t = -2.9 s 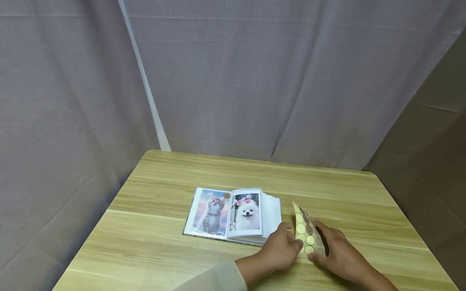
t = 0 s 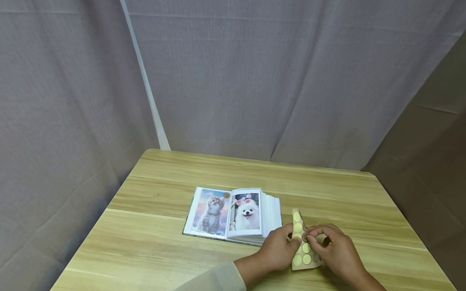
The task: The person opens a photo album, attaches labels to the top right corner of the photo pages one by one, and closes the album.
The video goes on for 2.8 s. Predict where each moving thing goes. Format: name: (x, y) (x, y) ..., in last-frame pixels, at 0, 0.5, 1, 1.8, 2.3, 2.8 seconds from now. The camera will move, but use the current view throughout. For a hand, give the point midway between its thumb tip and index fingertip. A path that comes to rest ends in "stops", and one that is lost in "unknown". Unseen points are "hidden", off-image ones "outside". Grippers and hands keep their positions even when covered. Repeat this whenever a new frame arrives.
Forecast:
round gold sticker: (305, 237) (305, 237) (306, 239) (312, 236) stops
left hand: (309, 236) (308, 235) (308, 235) (303, 239) (303, 240) (308, 247)

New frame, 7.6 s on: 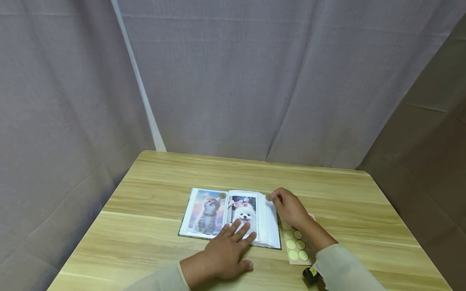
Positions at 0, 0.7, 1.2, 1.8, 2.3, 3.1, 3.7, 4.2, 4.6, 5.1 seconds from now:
round gold sticker: (269, 197) (264, 195) (262, 194) (258, 193) (255, 193) stops
right hand: (279, 197) (275, 194) (274, 193) (270, 191) (267, 191) (265, 194) (262, 193) (263, 198) (268, 211) (271, 223)

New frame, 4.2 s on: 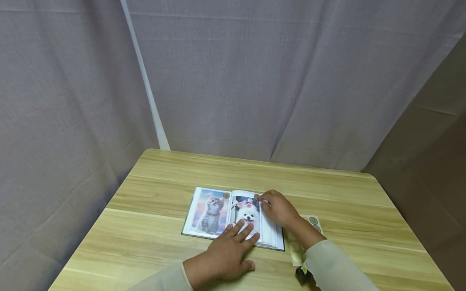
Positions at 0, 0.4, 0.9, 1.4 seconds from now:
right hand: (267, 199) (271, 212) (274, 224) (274, 224)

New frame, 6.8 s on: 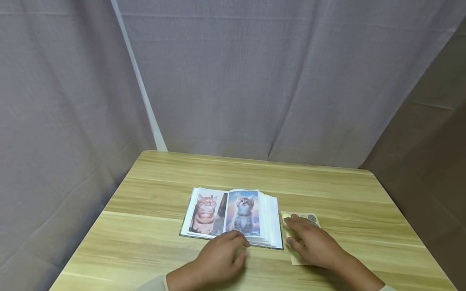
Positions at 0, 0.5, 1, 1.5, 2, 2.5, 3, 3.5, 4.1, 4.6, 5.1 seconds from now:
left hand: (254, 249) (263, 251) (277, 252) (288, 252) (296, 248) (298, 240) (297, 232) (299, 227) (304, 231) stops
right hand: (293, 228) (306, 227) (313, 231) (314, 233) (314, 234) (315, 235) (314, 235) (311, 237) (309, 231) stops

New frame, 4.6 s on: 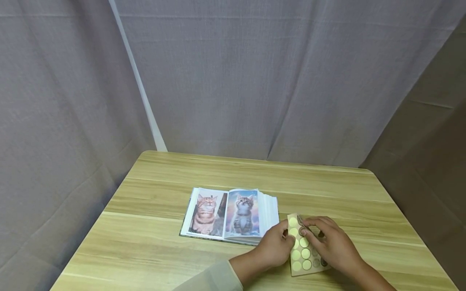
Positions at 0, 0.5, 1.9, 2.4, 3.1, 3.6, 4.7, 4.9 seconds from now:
left hand: (304, 231) (303, 233) (302, 229) (297, 231) (303, 233) (303, 241) (273, 237) (265, 233)
right hand: (309, 226) (309, 229) (315, 235) (318, 235) (315, 236) (313, 237) (306, 231) (305, 231)

